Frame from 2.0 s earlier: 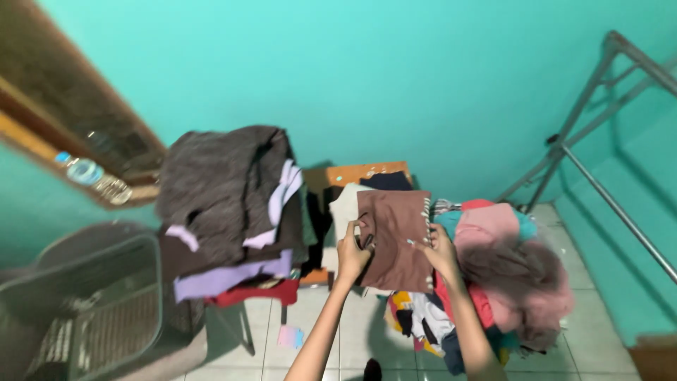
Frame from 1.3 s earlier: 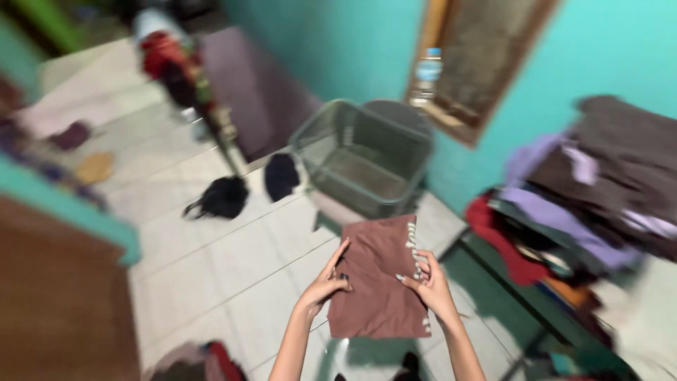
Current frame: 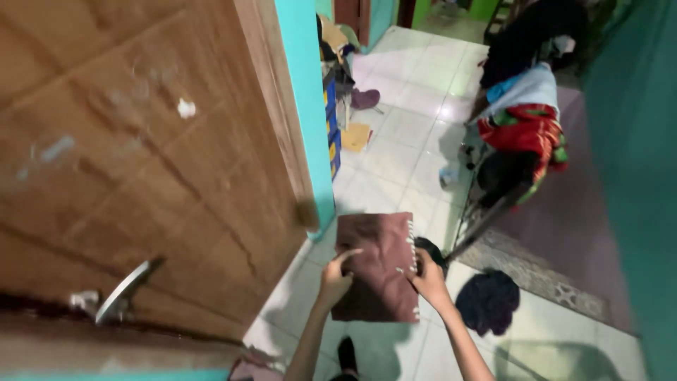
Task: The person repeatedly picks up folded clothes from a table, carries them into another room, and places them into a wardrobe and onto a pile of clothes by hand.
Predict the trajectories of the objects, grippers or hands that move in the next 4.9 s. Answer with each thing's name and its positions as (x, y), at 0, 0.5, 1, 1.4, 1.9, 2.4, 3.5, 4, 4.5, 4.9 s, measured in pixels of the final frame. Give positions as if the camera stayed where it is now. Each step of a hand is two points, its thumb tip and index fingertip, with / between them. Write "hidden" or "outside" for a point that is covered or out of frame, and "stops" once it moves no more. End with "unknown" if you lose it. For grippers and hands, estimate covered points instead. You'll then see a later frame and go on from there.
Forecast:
mauve-brown folded shirt with white print: (376, 267) (384, 166) (381, 83) (368, 42) (345, 27) outside hidden hidden hidden hidden
left hand: (349, 271)/(357, 246) (363, 163)/(367, 142) (365, 80)/(367, 70) (355, 42)/(356, 35) (333, 25)/(333, 19) outside (419, 138)/(425, 150) (418, 233)/(431, 252) (491, 367)/outside outside
right hand: (407, 271)/(416, 249) (407, 173)/(419, 158) (401, 90)/(407, 75) (383, 45)/(389, 32) (355, 26)/(358, 20) (328, 7)/outside (373, 144)/(363, 147) (347, 247)/(337, 257) outside outside

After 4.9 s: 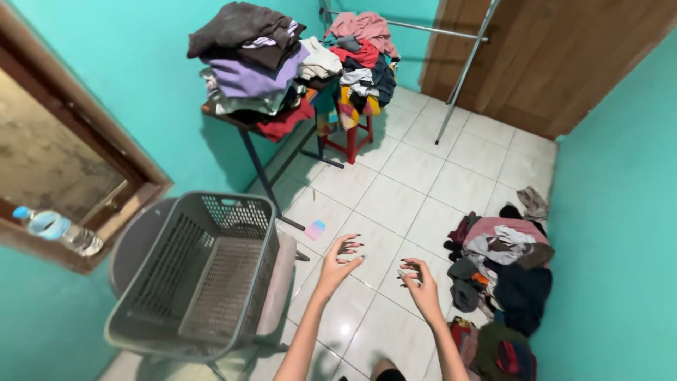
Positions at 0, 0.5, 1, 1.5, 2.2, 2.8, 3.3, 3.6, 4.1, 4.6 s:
cream folded garment: (318, 60) (318, 60) (318, 60) (318, 60) (312, 63) (314, 39) (343, 36) (358, 59) (327, 134) (380, 276)
left hand: (361, 262)/(355, 239) (359, 159)/(352, 145) (346, 104)/(341, 96) (326, 63)/(323, 55) (302, 48)/(297, 42) (309, 48)/(295, 42) (335, 61)/(310, 64) (341, 93)/(330, 98) (341, 143)/(329, 153) (421, 308)/(434, 333)
right hand: (404, 277)/(406, 262) (402, 168)/(402, 160) (362, 97)/(358, 91) (342, 58)/(338, 55) (307, 58)/(301, 48) (315, 24)/(310, 22) (350, 13)/(346, 14) (348, 24)/(344, 23) (324, 130)/(304, 136) (329, 275)/(312, 291)

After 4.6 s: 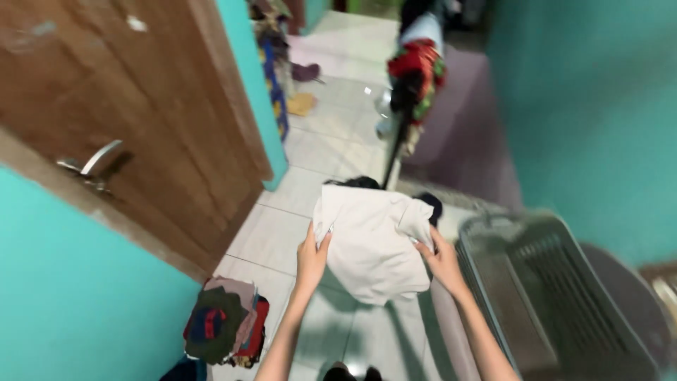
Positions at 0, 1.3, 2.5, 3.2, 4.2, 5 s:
cream folded garment: (372, 241) (319, 54) outside outside hidden hidden
left hand: (329, 232)/(318, 216) (299, 71)/(293, 64) outside outside (333, 63)/(334, 68) (376, 171)/(380, 181)
right hand: (416, 243)/(424, 224) (345, 69)/(347, 63) outside outside (297, 80)/(285, 89) (329, 203)/(330, 224)

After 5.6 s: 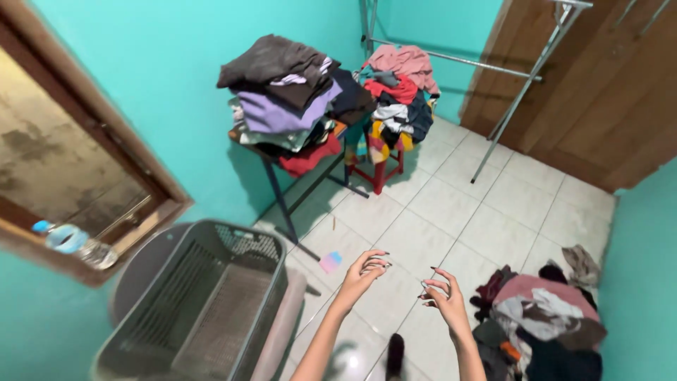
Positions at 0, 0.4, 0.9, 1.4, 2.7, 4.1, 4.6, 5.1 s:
navy folded garment: (349, 93) (349, 93) (349, 93) (349, 93) (347, 68) (442, 234) outside outside
left hand: (381, 271)/(382, 255) (389, 178)/(379, 160) (368, 122)/(363, 116) (346, 102)/(344, 96) (340, 75)/(328, 77) (465, 276)/(444, 268) outside outside
right hand: (430, 290)/(436, 271) (428, 193)/(430, 179) (395, 125)/(393, 117) (369, 99)/(367, 98) (345, 70)/(341, 70) (387, 231)/(376, 247) (491, 343)/(496, 371) outside

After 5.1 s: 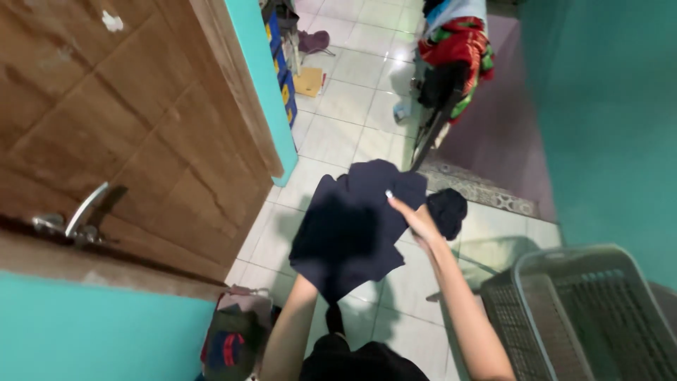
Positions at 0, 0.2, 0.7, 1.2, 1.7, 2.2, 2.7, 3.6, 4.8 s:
navy folded garment: (354, 228) (372, 165) (378, 87) (360, 30) outside outside outside outside hidden
left hand: (336, 222)/(350, 214) (344, 169)/(356, 165) (323, 86)/(328, 79) (320, 26)/(326, 22) outside outside outside outside (369, 5)/(378, 15)
right hand: (393, 202)/(393, 194) (421, 127)/(427, 119) (446, 44)/(441, 42) outside outside/(358, 5) outside outside outside (330, 5)/(317, 5)

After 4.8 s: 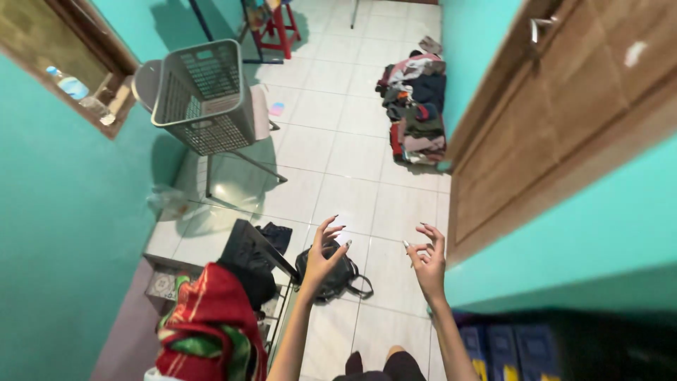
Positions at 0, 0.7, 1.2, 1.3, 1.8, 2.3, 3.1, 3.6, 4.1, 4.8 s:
left hand: (347, 248)/(333, 219) (340, 108)/(324, 94) (307, 48)/(293, 40) (295, 31)/(281, 22) outside outside outside outside outside outside
right hand: (408, 247)/(425, 225) (391, 105)/(395, 86) (342, 35)/(343, 22) (340, 27)/(341, 16) outside outside outside outside outside outside

